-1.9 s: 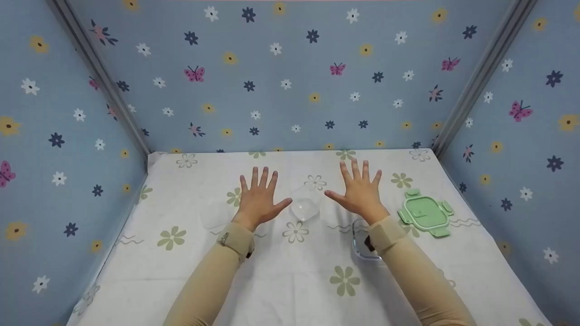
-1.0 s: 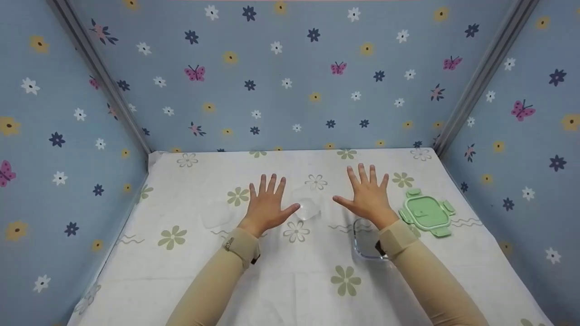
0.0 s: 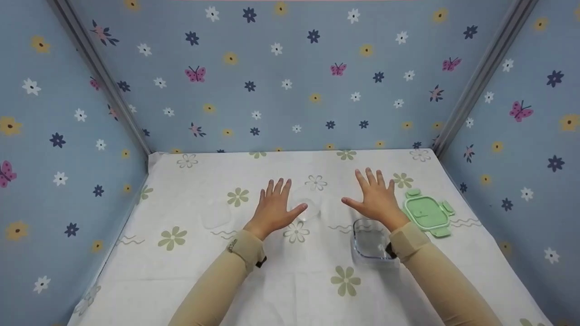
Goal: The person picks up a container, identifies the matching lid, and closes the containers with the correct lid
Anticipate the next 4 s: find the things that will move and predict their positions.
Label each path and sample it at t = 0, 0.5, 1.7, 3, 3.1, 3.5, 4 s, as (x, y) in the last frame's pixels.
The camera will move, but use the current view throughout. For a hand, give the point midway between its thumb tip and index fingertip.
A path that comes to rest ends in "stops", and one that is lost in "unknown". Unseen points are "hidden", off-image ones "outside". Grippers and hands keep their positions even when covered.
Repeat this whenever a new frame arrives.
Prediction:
left hand: (292, 188) (295, 188) (306, 196) (320, 205) (322, 206) (327, 212) (334, 220)
right hand: (344, 181) (348, 183) (360, 189) (370, 198) (371, 199) (373, 205) (377, 213)

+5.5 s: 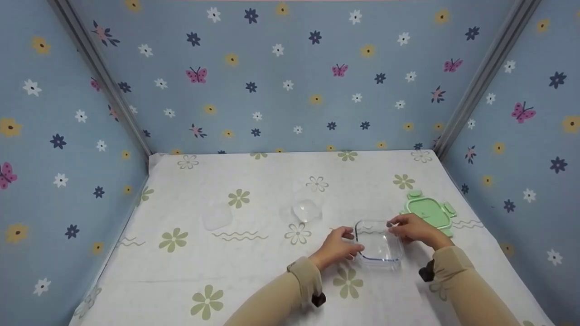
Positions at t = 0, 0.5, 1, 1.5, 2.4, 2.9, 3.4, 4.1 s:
clear square glass container: (377, 244) (377, 243) (377, 244) (377, 243) (367, 237) (358, 237) (350, 239) (341, 240)
left hand: (352, 235) (352, 235) (352, 236) (352, 235) (340, 230) (332, 232) (325, 233) (315, 234)
right hand: (381, 224) (382, 225) (382, 225) (382, 224) (371, 219) (364, 219) (357, 220) (348, 221)

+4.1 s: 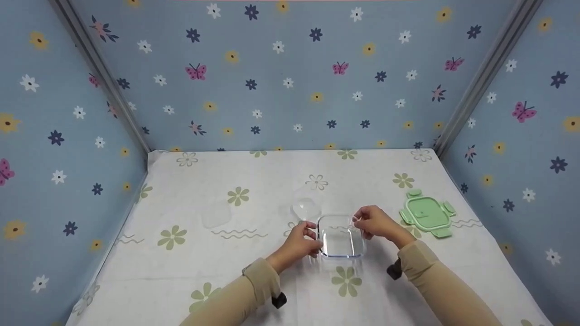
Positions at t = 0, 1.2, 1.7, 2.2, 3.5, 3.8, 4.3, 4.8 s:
clear square glass container: (340, 238) (326, 241) (320, 247) (315, 250) stops
left hand: (314, 233) (301, 235) (293, 241) (289, 243) (288, 236) (290, 227) (294, 228) (294, 230)
right hand: (347, 220) (334, 221) (327, 227) (323, 231) stops

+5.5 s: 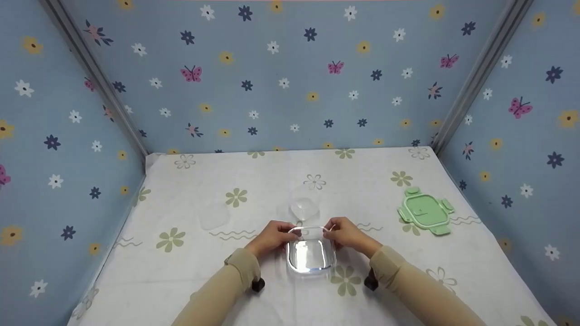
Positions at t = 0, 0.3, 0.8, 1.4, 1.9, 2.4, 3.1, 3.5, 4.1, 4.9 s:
right hand: (318, 231) (318, 231) (321, 224) (329, 217) (337, 210) (344, 204) (357, 199) (369, 200) (383, 198) (398, 197)

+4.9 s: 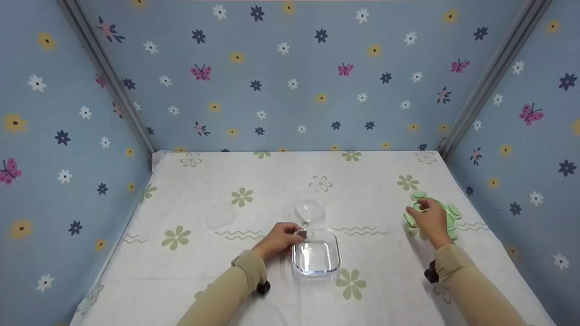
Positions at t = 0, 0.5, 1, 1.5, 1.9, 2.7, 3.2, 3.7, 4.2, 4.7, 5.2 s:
green snap-lock lid: (432, 216) (432, 216) (432, 216) (432, 216) (431, 215) (431, 215) (425, 219) (416, 223) (410, 226) (406, 229) (402, 231)
right hand: (405, 201) (416, 199) (427, 203) (436, 208) (437, 211) (441, 217) (436, 219) (432, 220) (429, 222) (425, 220) (418, 218)

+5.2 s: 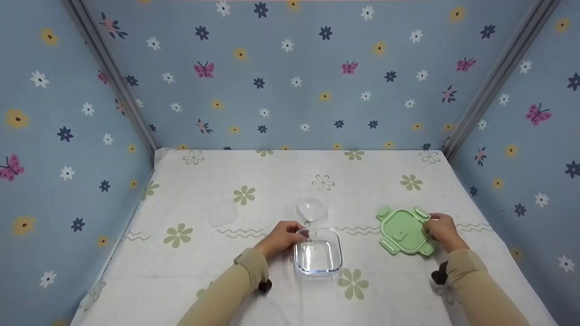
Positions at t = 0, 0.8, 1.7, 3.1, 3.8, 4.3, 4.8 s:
green snap-lock lid: (405, 231) (400, 230) (398, 229) (394, 213) (390, 208) (387, 205) (382, 202)
right hand: (421, 218) (409, 213) (406, 208) (407, 199) (404, 197) (401, 196) (397, 193)

